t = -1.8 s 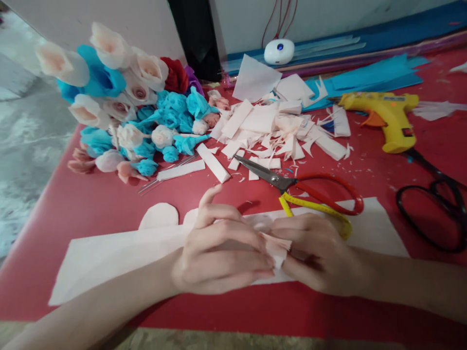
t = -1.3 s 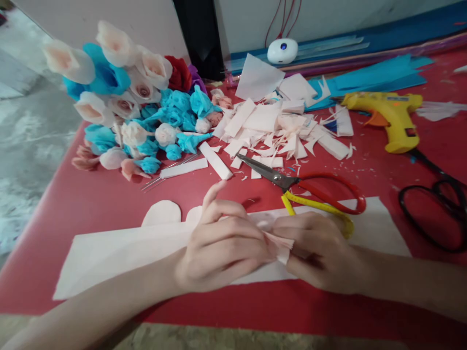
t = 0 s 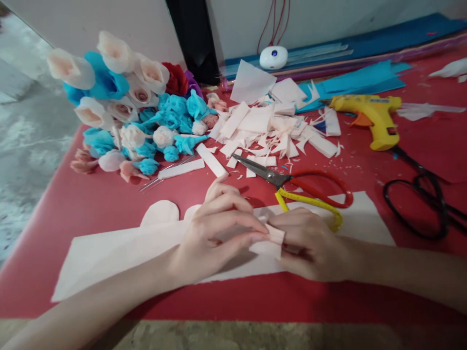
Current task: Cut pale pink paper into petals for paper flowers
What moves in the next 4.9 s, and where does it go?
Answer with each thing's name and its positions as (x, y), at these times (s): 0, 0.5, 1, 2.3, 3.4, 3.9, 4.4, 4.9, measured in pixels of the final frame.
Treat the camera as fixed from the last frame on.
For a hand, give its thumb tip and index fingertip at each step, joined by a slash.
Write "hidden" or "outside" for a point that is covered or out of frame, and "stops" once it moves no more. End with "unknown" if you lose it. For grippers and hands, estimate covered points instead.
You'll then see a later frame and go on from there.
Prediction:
small folded pale pink paper piece: (270, 241) (273, 240) (272, 240) (266, 233) (264, 237) (263, 233) (263, 230) (260, 224)
left hand: (262, 231)/(266, 231) (256, 239)/(274, 245) (258, 240)/(269, 243) (259, 241)/(272, 239) (261, 240)/(283, 243) (256, 239)/(276, 240) (250, 235)/(271, 238) (237, 236)/(268, 235)
right hand: (279, 240)/(288, 260) (275, 245)/(296, 263) (273, 247)/(294, 261) (275, 235)/(267, 247) (275, 238)/(281, 253) (274, 232)/(273, 241) unknown

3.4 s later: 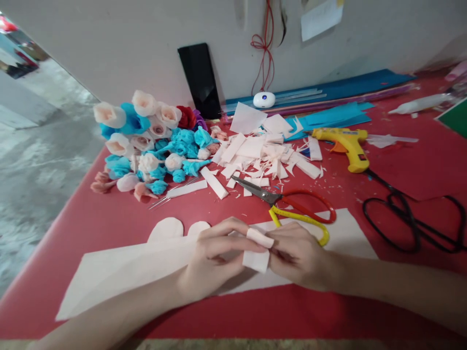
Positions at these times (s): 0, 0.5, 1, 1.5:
small folded pale pink paper piece: (258, 249) (257, 245) (256, 243) (254, 237)
left hand: (254, 251)/(271, 252) (250, 250)/(266, 249) (246, 248)/(263, 249) (235, 249)/(259, 246)
right hand: (268, 251)/(273, 265) (267, 245)/(266, 254) unknown

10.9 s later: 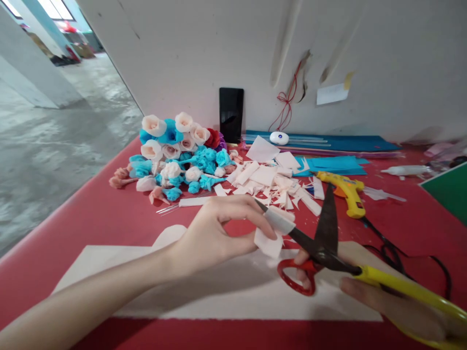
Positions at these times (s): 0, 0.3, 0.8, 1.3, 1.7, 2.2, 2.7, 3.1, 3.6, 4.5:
scissors with red and yellow handles: (326, 256) (325, 256) (333, 246) (340, 238) (296, 249) (296, 234) stops
small folded pale pink paper piece: (272, 232) (270, 232) (267, 227) (267, 224) (275, 239) (284, 260) (286, 266) (283, 261) (296, 276) (291, 273)
left hand: (258, 235)/(278, 243) (253, 233)/(276, 240) (260, 231)/(271, 236) (256, 231)/(271, 233) (267, 243)/(277, 249) (285, 263)/(295, 264) (278, 264)/(273, 239) (275, 263)/(283, 243) (278, 267)/(302, 271) (272, 273)/(290, 284)
right hand: (321, 267)/(320, 293) (324, 270)/(311, 283) unknown

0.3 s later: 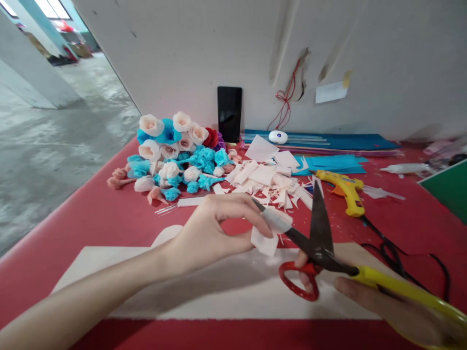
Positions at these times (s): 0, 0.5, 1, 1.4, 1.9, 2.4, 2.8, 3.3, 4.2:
scissors with red and yellow handles: (323, 256) (332, 245) (339, 237) (295, 248) (295, 234) stops
small folded pale pink paper piece: (269, 231) (265, 227) (265, 223) (274, 239) (282, 260) (285, 266) (282, 260) (295, 276) (290, 273)
left hand: (251, 233)/(274, 240) (258, 230)/(270, 236) (255, 231)/(269, 233) (266, 243)/(275, 249) (283, 263)/(294, 264) (277, 263)/(271, 238) (273, 263)/(282, 243) (277, 267)/(301, 270) (271, 273)/(288, 284)

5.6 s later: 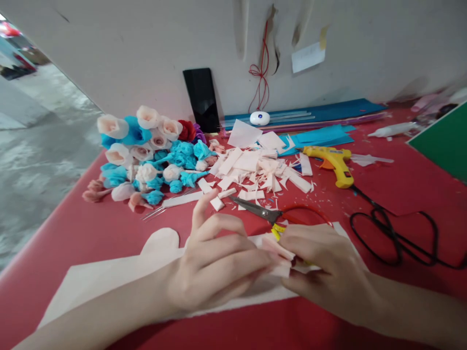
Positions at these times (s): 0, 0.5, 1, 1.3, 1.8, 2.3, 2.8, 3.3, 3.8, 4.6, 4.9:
small folded pale pink paper piece: (277, 256) (280, 263) (280, 263) (279, 262) (280, 263) (279, 264) (278, 262) (275, 266) (276, 264) (272, 266) (272, 265)
left hand: (260, 259)/(272, 264) (261, 248)/(273, 252) (261, 249)/(271, 256) (259, 250)/(268, 261) (261, 253)/(268, 268) (259, 247)/(272, 252) (272, 264)/(262, 273) (261, 254)/(266, 266) (271, 262)/(268, 266) (260, 265)/(270, 276) (258, 267)/(270, 274)
right hand: (276, 257)/(296, 274) (284, 253)/(293, 271) (288, 254)/(298, 274) (285, 252)/(301, 273) (284, 257)/(298, 271) (285, 253)/(300, 274) (273, 256)/(286, 269) (280, 264)/(277, 257) (277, 260)/(282, 265) (274, 254)/(275, 271) (271, 259)/(279, 271)

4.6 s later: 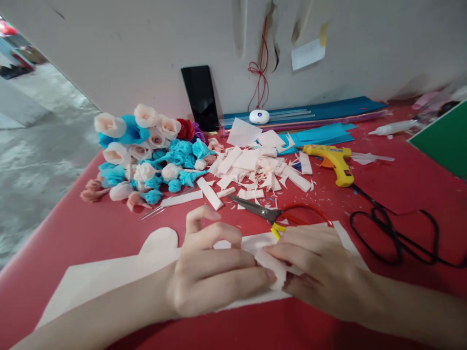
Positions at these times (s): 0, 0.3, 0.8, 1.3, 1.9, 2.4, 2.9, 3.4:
small folded pale pink paper piece: (271, 265) (271, 264) (264, 267) (261, 250) (257, 231) (242, 209) (230, 202) (215, 227)
left hand: (259, 265)/(269, 277) (257, 267)/(269, 274) (281, 290)/(280, 244) (265, 252)/(270, 237) (262, 232)/(259, 225) (183, 252)/(196, 255) (188, 264)/(202, 259) (190, 262)/(200, 260)
right hand: (273, 253)/(274, 271) (271, 259)/(278, 271) (268, 261)/(277, 267) (275, 257)/(292, 268) (268, 229)/(267, 232) (251, 223)/(249, 230) (236, 195)/(238, 201) (221, 221)/(223, 226)

